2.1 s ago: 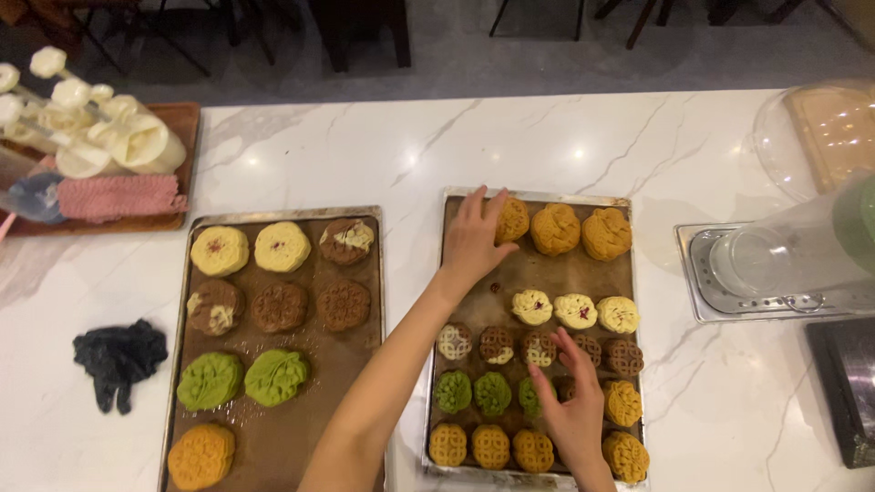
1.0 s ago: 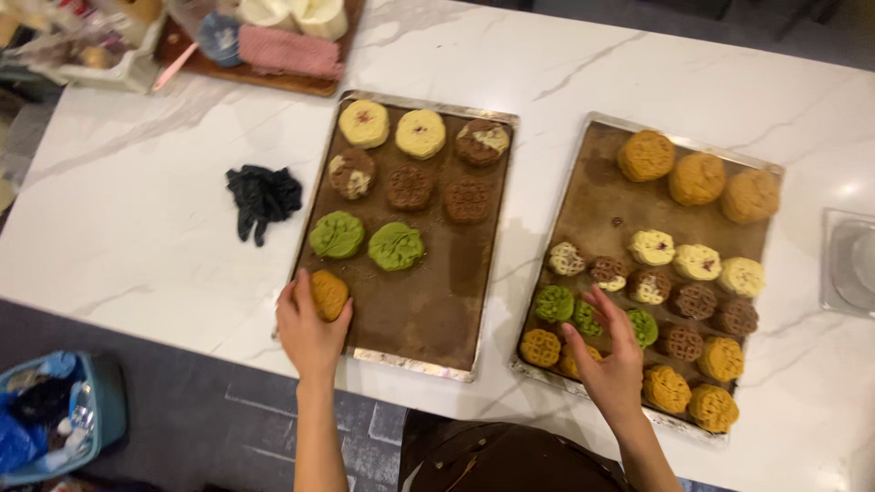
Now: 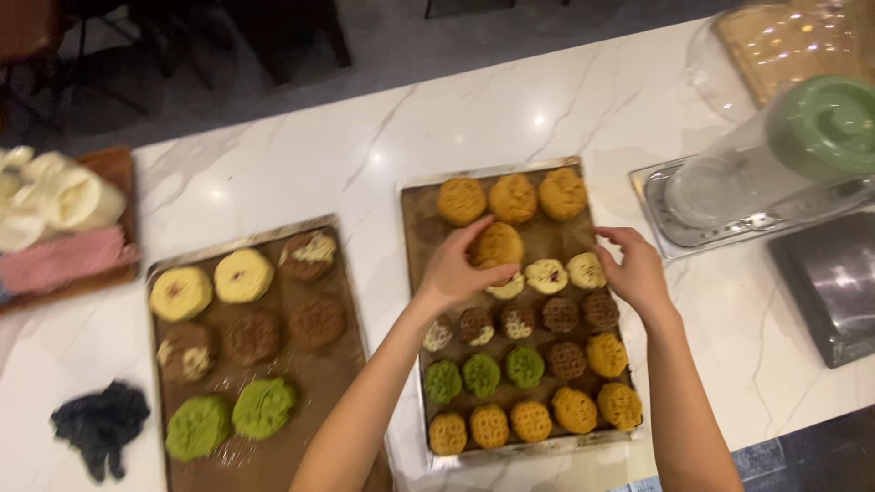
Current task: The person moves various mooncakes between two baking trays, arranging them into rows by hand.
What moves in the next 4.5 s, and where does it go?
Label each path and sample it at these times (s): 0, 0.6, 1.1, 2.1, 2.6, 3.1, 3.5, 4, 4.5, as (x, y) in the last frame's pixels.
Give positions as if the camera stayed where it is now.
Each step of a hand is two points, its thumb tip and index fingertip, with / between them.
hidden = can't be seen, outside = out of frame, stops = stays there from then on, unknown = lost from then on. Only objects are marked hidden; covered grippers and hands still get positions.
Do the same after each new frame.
large orange flower-pattern mooncake: (496, 247) (502, 233) (396, 275) (383, 288) (396, 289) (408, 276) (440, 261) (578, 210) (582, 206)
large round orange mooncake: (461, 201) (461, 201) (451, 199) (429, 202) stops
large orange leaf-pattern mooncake: (511, 198) (511, 198) (511, 198) (492, 203) (475, 198) (488, 185) stops
large orange leaf-pattern mooncake: (562, 193) (555, 188) (562, 190) (562, 190) (562, 190) (553, 189) (542, 183) (558, 166) (558, 166)
left hand: (515, 274)/(490, 218) (507, 239)/(491, 217) (389, 275)/(392, 256) (361, 283)/(395, 267) (376, 286)/(403, 270) (376, 265)/(414, 256) (426, 253)/(441, 240) (600, 227)/(561, 193) (599, 229)/(561, 187)
right hand: (596, 247)/(596, 227) (539, 222)/(569, 164) (445, 226)/(456, 171) (509, 226)/(485, 176) (507, 217)/(459, 180) (552, 222)/(548, 164) (569, 201)/(522, 155) (620, 210)/(615, 189) (582, 213)/(573, 200)

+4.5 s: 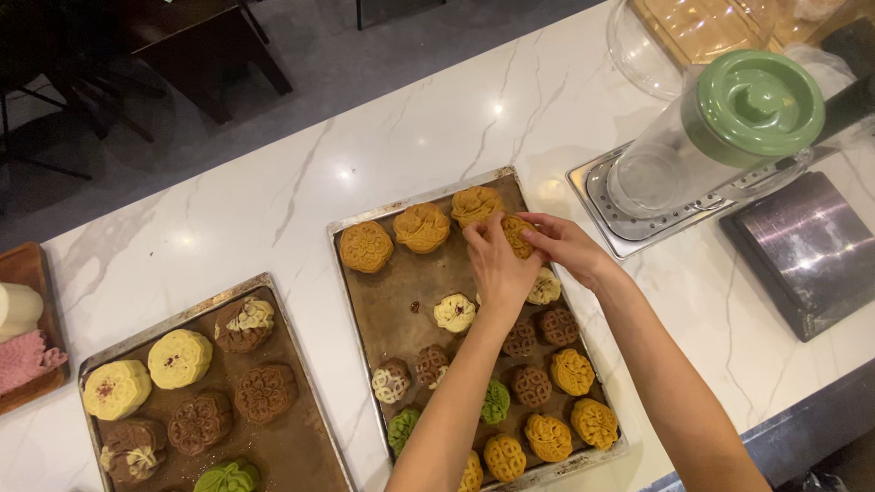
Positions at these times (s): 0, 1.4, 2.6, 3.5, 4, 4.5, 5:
left hand: (543, 251)/(498, 213) (473, 244)/(474, 185) (467, 237)/(473, 192) (492, 280)/(483, 250) outside/(436, 462) outside/(477, 466) (552, 449)/(535, 406)
right hand: (525, 235)/(517, 219) (511, 265)/(521, 209) (547, 244)/(557, 198) (568, 261)/(567, 228) (620, 409)/(622, 384) (593, 452)/(593, 409) (590, 435)/(597, 394)

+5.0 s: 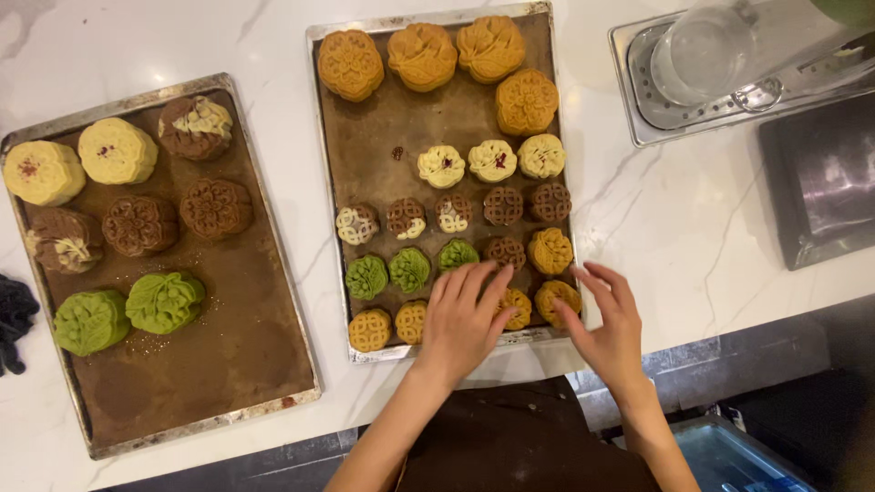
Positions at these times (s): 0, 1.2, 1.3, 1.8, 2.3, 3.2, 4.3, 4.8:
left hand: (514, 310)/(507, 266) (513, 223)/(509, 181) (511, 226)/(506, 184) (499, 185)/(493, 141) (491, 185)/(483, 136) (446, 186)/(445, 144) (403, 241)/(394, 191) (407, 284)/(392, 244)
right hand: (554, 304)/(574, 267) (544, 218)/(557, 176) (543, 218)/(554, 177) (546, 177)/(563, 137) (534, 166)/(545, 124) (523, 176)/(532, 130) (450, 231)/(446, 191) (447, 279)/(445, 245)

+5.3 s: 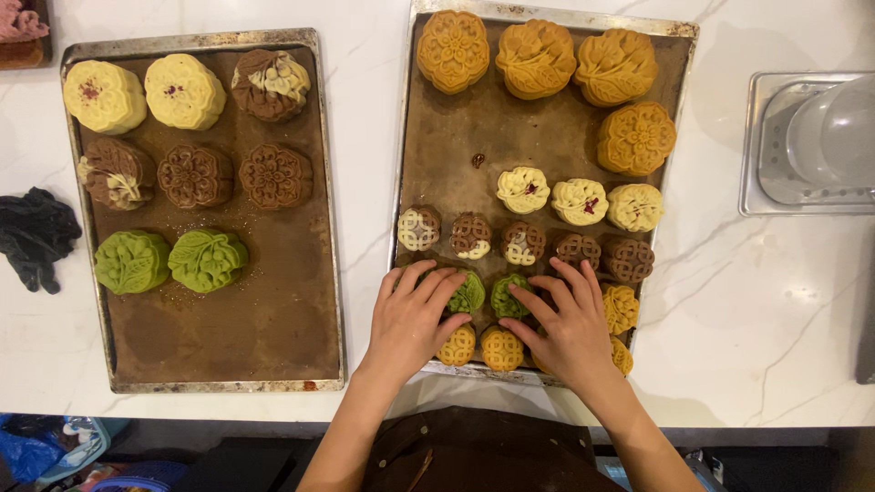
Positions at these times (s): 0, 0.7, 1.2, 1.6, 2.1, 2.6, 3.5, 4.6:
small cream mooncake: (634, 206) (634, 206) (634, 206) (634, 206) (634, 206) (634, 206) (634, 206) (651, 189)
left hand: (467, 318)/(462, 274) (423, 313)/(416, 269) (433, 271)/(430, 211) (428, 267)/(429, 218) (477, 270)/(486, 223) (485, 273)/(486, 217) (520, 221)/(548, 174) (584, 215)/(610, 167)
right hand: (508, 321)/(514, 288) (476, 325)/(475, 294) (474, 275)/(469, 233) (474, 271)/(476, 227) (524, 271)/(532, 233) (530, 280)/(540, 233) (596, 215)/(591, 183) (653, 210)/(664, 167)

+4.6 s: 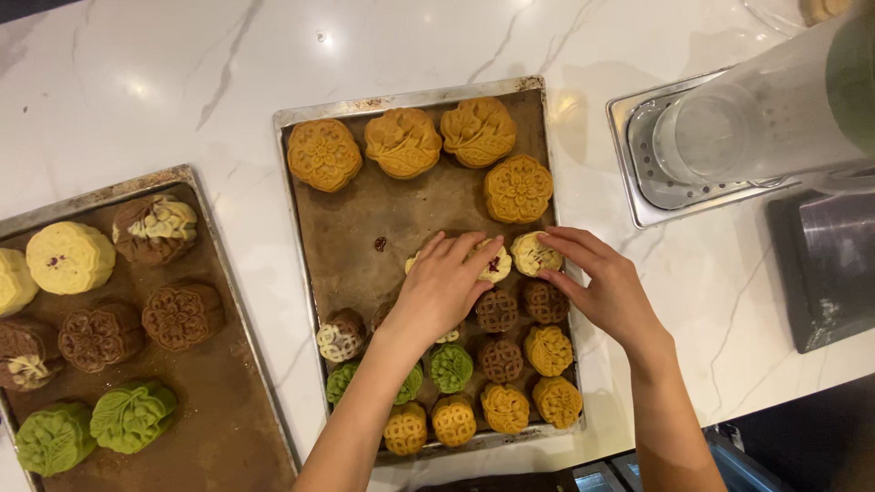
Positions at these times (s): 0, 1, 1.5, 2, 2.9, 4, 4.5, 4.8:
large brown-and-cream marbled mooncake: (25, 354) (25, 354) (25, 354) (25, 354) (25, 354) (38, 357) outside outside
small cream mooncake: (536, 253) (539, 251) (537, 250) (543, 255) (552, 261) stops
left hand: (486, 286)/(496, 238) (488, 285)/(500, 235) (488, 282)/(499, 233) (467, 288)/(471, 241) (215, 403)/(173, 375) (94, 362)/outside (14, 374)/outside outside
right hand: (541, 273)/(540, 233) (547, 293)/(563, 252) (527, 269)/(536, 227) (541, 282)/(553, 241) (455, 393)/(452, 359) (327, 437)/(312, 413) (369, 422)/(362, 393) (375, 412)/(369, 383)

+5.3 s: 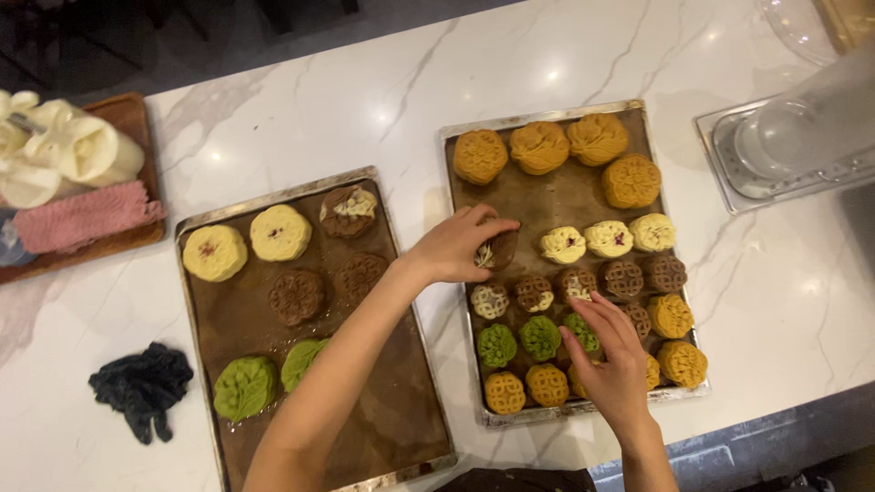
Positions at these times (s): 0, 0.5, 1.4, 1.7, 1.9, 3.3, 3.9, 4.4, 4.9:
large brown mooncake with cream leaf: (347, 210) (347, 210) (347, 210) (347, 210) (347, 210) (337, 213) (456, 176) (541, 193) (530, 191)
left hand: (487, 276)/(516, 222) (483, 273)/(532, 233) (347, 264)/(334, 223) (248, 298)/(226, 270) (297, 297)/(275, 264) (353, 236)/(323, 189) (460, 215)/(445, 149) (525, 223)/(546, 169) (512, 181)/(517, 155)
right hand: (565, 332)/(572, 299) (564, 322)/(571, 289) (496, 268)/(501, 222) (493, 271)/(494, 231) (495, 270)/(501, 231) (504, 198)/(505, 155) (558, 153)/(576, 107) (574, 184)/(577, 159) (542, 221)/(550, 174)

